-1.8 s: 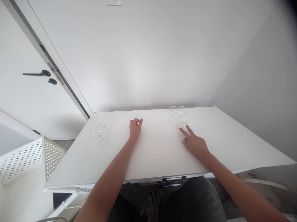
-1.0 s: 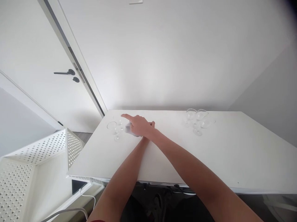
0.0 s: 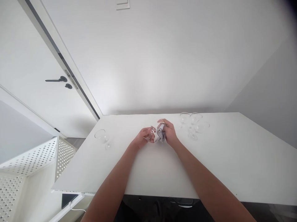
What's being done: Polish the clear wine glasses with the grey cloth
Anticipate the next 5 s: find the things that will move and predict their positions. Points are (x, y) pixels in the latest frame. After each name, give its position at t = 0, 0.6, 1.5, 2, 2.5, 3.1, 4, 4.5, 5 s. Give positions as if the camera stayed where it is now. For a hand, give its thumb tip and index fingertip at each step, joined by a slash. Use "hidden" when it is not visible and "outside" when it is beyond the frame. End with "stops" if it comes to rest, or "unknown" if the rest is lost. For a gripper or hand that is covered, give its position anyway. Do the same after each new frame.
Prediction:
grey cloth: (160, 133) (157, 126) (162, 120) (160, 124) (159, 128) (159, 126) (156, 127) (157, 127) (158, 125)
clear wine glass: (151, 134) (148, 119) (153, 121) (155, 125) (156, 128) (155, 127) hidden hidden (154, 125)
left hand: (149, 127)/(154, 132) (146, 124)/(147, 128) (150, 127)/(150, 126) (151, 131)/(152, 129) (152, 130)/(152, 127) (149, 125)/(144, 129) unknown
right hand: (163, 130)/(160, 124) (163, 120)/(163, 123) (163, 121)/(164, 119) (162, 123)/(163, 121) (164, 122)/(161, 116) (161, 125)/(158, 118) (161, 123)/(157, 120) (162, 123)/(157, 119) (162, 123)/(160, 117)

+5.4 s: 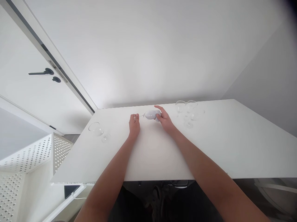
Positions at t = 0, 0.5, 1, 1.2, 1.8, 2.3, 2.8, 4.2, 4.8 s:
grey cloth: (153, 115) (156, 115) (162, 112) (163, 112) (158, 113) (162, 108) (154, 112) (154, 113) (156, 110)
clear wine glass: (148, 115) (151, 115) (156, 114) (157, 116) (155, 116) (148, 111) (153, 115) (153, 115) (151, 113)
left hand: (138, 114)/(138, 119) (141, 115)/(141, 118) (148, 118)/(146, 122) (149, 119)/(154, 125) (149, 122)/(151, 126) (143, 118)/(144, 122) (149, 120)/(152, 125) (152, 121)/(152, 122) (154, 122)/(151, 122)
right hand: (157, 114)/(155, 107) (161, 111)/(159, 105) (163, 111)/(164, 104) (165, 110)/(165, 104) (163, 110)/(161, 106) (168, 108)/(167, 103) (160, 112)/(157, 109) (161, 107)/(152, 111) (164, 107)/(156, 107)

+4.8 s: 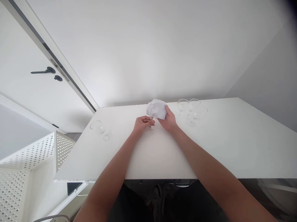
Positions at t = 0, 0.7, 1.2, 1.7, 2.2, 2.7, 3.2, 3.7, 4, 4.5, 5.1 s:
grey cloth: (157, 109) (158, 109) (158, 112) (155, 111) (155, 111) (151, 114) (151, 118) (151, 123) (149, 120) (148, 123) (158, 115)
clear wine glass: (152, 112) (155, 114) (157, 114) (151, 113) (146, 114) (144, 114) (144, 113) stops
left hand: (155, 121)/(152, 121) (154, 120)/(156, 124) (153, 120)/(156, 126) (153, 120)/(151, 119) (151, 117)/(147, 113) (147, 114)/(144, 111) (148, 115)/(145, 111) (144, 113)/(145, 111) (144, 113)/(143, 111) (140, 112)/(143, 111) (143, 114)/(140, 108)
right hand: (165, 105)/(157, 105) (168, 105)/(159, 107) (167, 106)/(158, 108) (162, 108)/(155, 108) (160, 109)/(158, 110) (154, 115)/(154, 117) (148, 122)/(148, 117) (149, 121)/(148, 123) (146, 123)/(149, 123) (146, 120)/(148, 123) (161, 110)/(159, 112)

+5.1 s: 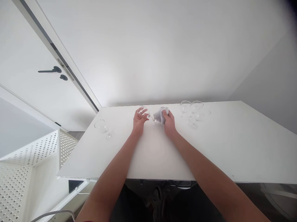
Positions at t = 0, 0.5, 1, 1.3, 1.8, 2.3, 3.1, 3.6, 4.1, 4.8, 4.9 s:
grey cloth: (161, 115) (160, 119) (161, 121) (161, 120) (162, 120) (155, 122) (164, 131) (181, 139) (181, 139) (152, 124) (151, 125)
clear wine glass: (144, 113) (148, 116) (150, 117) (149, 116) (150, 116) (145, 114) (169, 116) (184, 114) stops
left hand: (146, 114)/(143, 108) (156, 122)/(149, 111) (156, 122)/(150, 112) (157, 122)/(150, 111) (157, 121)/(150, 111) (151, 115)/(143, 107) (150, 115)/(150, 111) (150, 115)/(155, 120) (151, 116)/(155, 122) (143, 115)/(142, 122) (141, 115)/(141, 122)
right hand: (163, 111)/(162, 113) (158, 117)/(161, 113) (158, 117)/(161, 116) (158, 117)/(160, 115) (158, 117)/(162, 116) (155, 124)/(152, 122) (164, 134)/(164, 129) (178, 134)/(176, 135) (178, 134)/(177, 134) (158, 115)/(155, 113) (156, 120)/(154, 114)

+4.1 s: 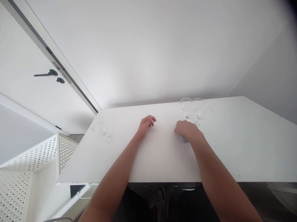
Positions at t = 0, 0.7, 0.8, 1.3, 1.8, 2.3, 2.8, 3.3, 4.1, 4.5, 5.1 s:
grey cloth: (184, 139) (153, 125) (151, 126) (151, 128) (153, 124) (152, 115) (154, 115) (155, 115) (152, 118) stops
clear wine glass: (100, 131) (100, 131) (100, 131) (100, 131) (111, 123) (148, 119) (150, 119) (150, 116) (148, 118) stops
left hand: (151, 116)/(155, 123) (142, 115)/(142, 123) (141, 116)/(141, 123) (105, 133)/(96, 137) (118, 122)/(109, 121) (145, 124)/(143, 117) (146, 122)/(147, 115) (149, 122)/(146, 115) (137, 115)/(136, 119) stops
right hand: (180, 134)/(179, 134) (159, 115)/(155, 113) (156, 121)/(154, 114) (154, 123)/(152, 119) (162, 110)/(159, 113) (157, 113)/(154, 111) unknown

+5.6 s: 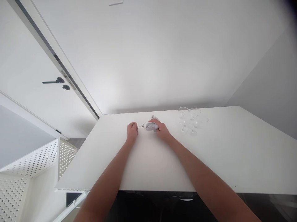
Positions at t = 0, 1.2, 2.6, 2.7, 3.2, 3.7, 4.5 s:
grey cloth: (152, 125) (159, 119) (156, 126) (157, 126) (159, 125) (159, 124) (159, 121)
clear wine glass: (148, 126) (153, 123) (149, 121) (152, 122) (154, 124) (150, 122) (155, 125)
left hand: (137, 124)/(135, 129) (146, 131)/(148, 133) (142, 128)/(142, 131) (144, 130)/(144, 133) (145, 131)/(147, 133) (142, 129)/(145, 132) (151, 133)/(151, 135)
right hand: (157, 132)/(149, 123) (160, 125)/(159, 114) (158, 124)/(160, 112) (159, 123)/(160, 112) (166, 117)/(160, 120) (157, 118)/(156, 117) (158, 123)/(158, 117)

